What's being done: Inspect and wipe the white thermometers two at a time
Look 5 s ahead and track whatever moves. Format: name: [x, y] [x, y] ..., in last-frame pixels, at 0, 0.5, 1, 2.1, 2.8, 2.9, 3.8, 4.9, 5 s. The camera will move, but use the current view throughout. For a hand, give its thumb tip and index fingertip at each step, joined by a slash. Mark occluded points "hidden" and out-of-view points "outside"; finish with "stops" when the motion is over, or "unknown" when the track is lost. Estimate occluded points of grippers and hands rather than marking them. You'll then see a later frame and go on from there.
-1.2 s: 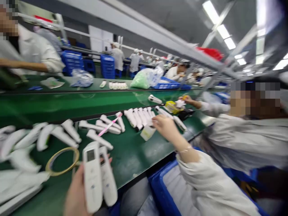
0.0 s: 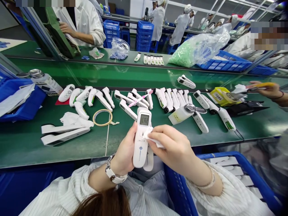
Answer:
pair of white thermometers: [143, 139] [142, 141] [144, 142] [144, 140] [142, 145] [143, 145] [131, 126] [114, 117] [115, 118]
white cleaning wipe: [152, 135] [150, 139] [154, 132] [153, 139] [152, 132] [152, 132] [137, 160] [140, 127] [140, 127]
pair of white thermometers: [186, 82] [186, 82] [186, 82] [186, 82] [186, 82] [186, 82] [186, 82] [137, 78] [146, 91]
left hand: [136, 123]/[151, 127] [136, 124]/[152, 128] [138, 125]/[153, 129] [136, 125]/[153, 130] [137, 125]/[153, 131] [137, 125]/[154, 132] [127, 112]/[139, 116] [109, 107]/[119, 107] [110, 106]/[119, 107]
right hand: [151, 137]/[149, 136] [152, 139]/[150, 139] [153, 137]/[151, 138] [158, 146]/[154, 148] [151, 144]/[146, 143] [150, 145]/[147, 145] [137, 157]/[135, 158] [141, 86]/[142, 84] [151, 100]/[150, 96]

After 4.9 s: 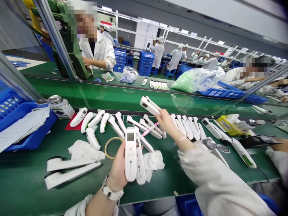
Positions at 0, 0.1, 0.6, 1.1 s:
pair of white thermometers: [134, 155] [136, 157] [158, 170] [175, 187]
pair of white thermometers: [152, 107] [164, 123] [184, 159] [205, 176]
left hand: [128, 141]/[138, 142] [130, 141]/[140, 142] [149, 147]/[165, 153] [168, 168]/[188, 180]
right hand: [157, 115]/[156, 113] [169, 133]/[167, 128] [189, 176]/[188, 167] [193, 203]/[175, 182]

